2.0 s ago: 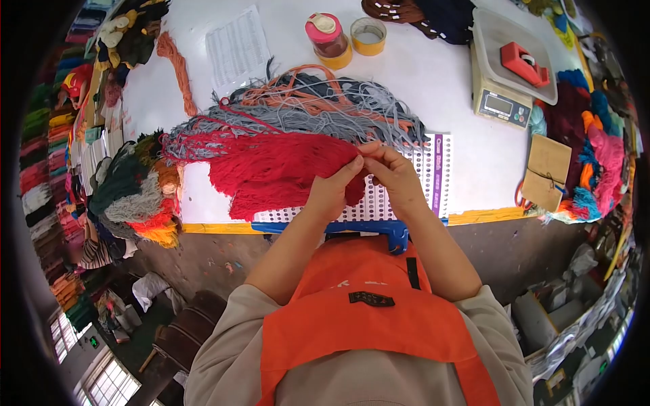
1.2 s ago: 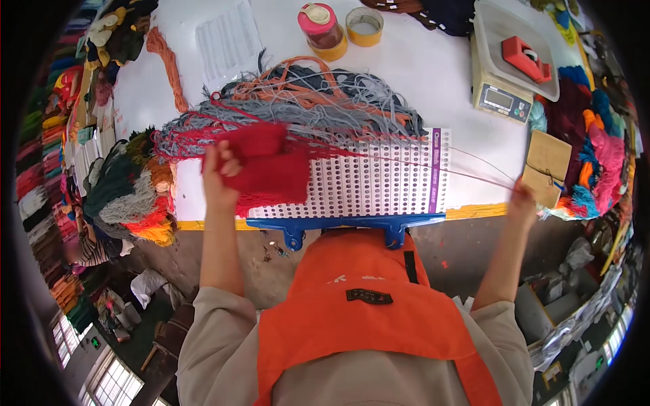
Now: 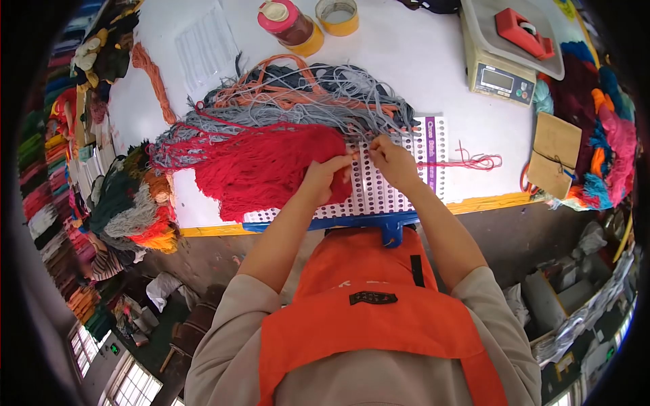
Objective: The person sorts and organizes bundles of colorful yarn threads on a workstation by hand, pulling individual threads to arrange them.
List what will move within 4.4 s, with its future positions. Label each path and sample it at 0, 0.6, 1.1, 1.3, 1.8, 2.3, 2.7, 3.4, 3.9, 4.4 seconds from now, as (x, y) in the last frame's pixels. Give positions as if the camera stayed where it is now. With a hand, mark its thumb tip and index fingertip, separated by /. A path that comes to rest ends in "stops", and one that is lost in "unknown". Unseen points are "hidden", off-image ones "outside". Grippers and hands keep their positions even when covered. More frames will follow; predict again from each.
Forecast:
large red yarn bundle: (272, 168) (249, 164) (251, 190) (247, 189) (248, 189) (250, 190) (253, 188) (254, 184) (249, 177) (281, 165)
thin red yarn strands: (452, 163) (315, 151) hidden hidden hidden hidden hidden hidden hidden hidden
thin red yarn strands: hidden hidden hidden hidden hidden hidden hidden (343, 167) (476, 160) (465, 155)
left hand: (349, 154)/(354, 154) (204, 137)/(211, 140) (314, 159)/(342, 143) (311, 157)/(339, 143) (319, 161)/(340, 146) (321, 162)/(337, 155) (325, 162)/(342, 152) (319, 151)/(329, 151) (225, 160)/(243, 149) (369, 152)/(365, 161)
right hand: (373, 153)/(376, 147) (367, 160)/(373, 153) (340, 171)/(338, 164) (344, 167)/(340, 163) (340, 171)/(340, 166) (356, 163)/(352, 164) (346, 173)/(346, 170) (359, 176)/(355, 175) (554, 177)/(549, 170) (382, 149)/(384, 146)

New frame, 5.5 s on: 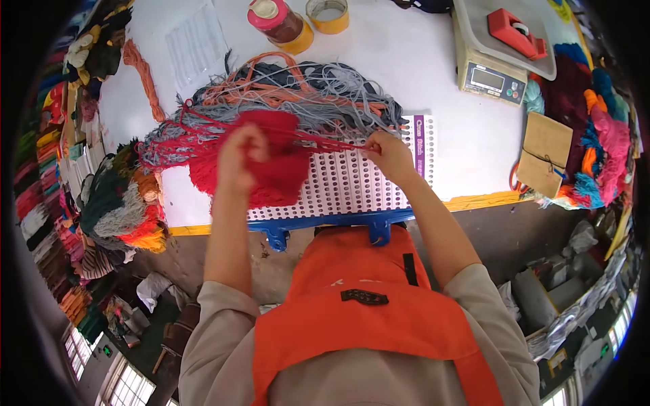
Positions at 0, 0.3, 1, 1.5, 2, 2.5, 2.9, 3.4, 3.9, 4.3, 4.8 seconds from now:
large red yarn bundle: (262, 160) (225, 170) (252, 181) (243, 167) (275, 161) (281, 159) (283, 162) (279, 163) (269, 164) (240, 167) (259, 180)
thin red yarn strands: (325, 145) (312, 148) hidden hidden hidden hidden hidden hidden hidden hidden hidden
thin red yarn strands: hidden hidden (346, 148) (440, 154) (472, 157) (469, 156) (465, 157) (460, 159) (413, 154) (331, 146) hidden
left hand: (256, 131)/(258, 137) (238, 130)/(258, 127) (324, 140)/(352, 136) (187, 149)/(199, 137) (368, 147)/(365, 155) (366, 148)/(365, 152) (379, 155)/(386, 151) (381, 161)/(382, 159) (331, 144)/(330, 155) (276, 136)/(285, 125) (333, 146)/(365, 140)
right hand: (365, 154)/(370, 148) (362, 154)/(368, 146) (361, 157)/(357, 159) (543, 180)/(540, 178) (384, 147)/(385, 144) (384, 149)/(388, 146) (386, 151)/(382, 144) (382, 150)/(383, 146) (376, 159)/(382, 148) (373, 156)/(379, 148) (373, 155)/(367, 159)

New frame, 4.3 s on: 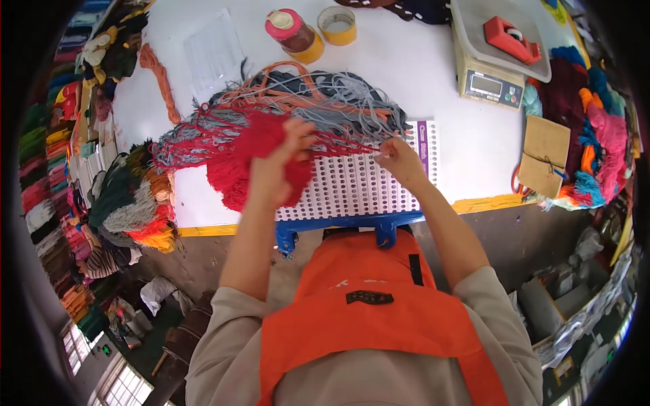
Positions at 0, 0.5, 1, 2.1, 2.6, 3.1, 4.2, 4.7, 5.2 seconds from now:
large red yarn bundle: (256, 162) (274, 172) (276, 170) (297, 160) (303, 159) (293, 157) (292, 163) (297, 162) (264, 166)
thin red yarn strands: hidden hidden hidden (477, 151) (472, 153) (442, 158) hidden hidden hidden
left hand: (291, 134)/(298, 126) (342, 141)/(371, 138) (347, 140)/(368, 137) (388, 149)/(384, 157) (377, 142)/(378, 143) (346, 143)/(344, 151) (359, 133)/(382, 132) (377, 137)/(391, 134) (211, 147)/(231, 132)
right hand: (379, 158)/(384, 151) (378, 151)/(373, 155) (377, 150)/(374, 150) (399, 150)/(401, 147) (400, 151)/(403, 150) (393, 155)/(399, 150) (393, 142)/(385, 142) (393, 146)/(385, 146) (556, 210)/(554, 207)

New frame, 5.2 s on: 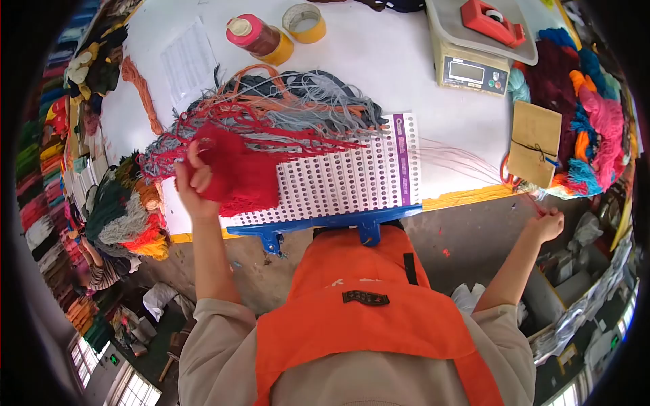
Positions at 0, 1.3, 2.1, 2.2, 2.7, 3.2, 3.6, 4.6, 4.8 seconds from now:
large red yarn bundle: (236, 175) (284, 165) (254, 169) (256, 173) (260, 174) (266, 171) (266, 171) (262, 169) (254, 166)
thin red yarn strands: (457, 160) (461, 160) (352, 145) hidden hidden hidden hidden hidden hidden
small metal threading hook: hidden hidden hidden hidden hidden hidden hidden (361, 137) (385, 143)
left hand: (183, 160)/(201, 144) (384, 154)/(386, 155) (294, 130)/(320, 121) (304, 130)/(338, 122) (332, 141)/(349, 136) (349, 144)/(360, 136) (344, 142)/(352, 136) (333, 133)/(342, 132) (319, 129)/(324, 134)
right hand: (549, 201)/(546, 197) (387, 148)/(387, 144) (373, 146)/(376, 143) (362, 148)/(361, 144) (355, 152)/(352, 150) (366, 147)/(360, 144) (365, 144)/(363, 148) (368, 141)/(360, 140) (389, 149)/(384, 149)

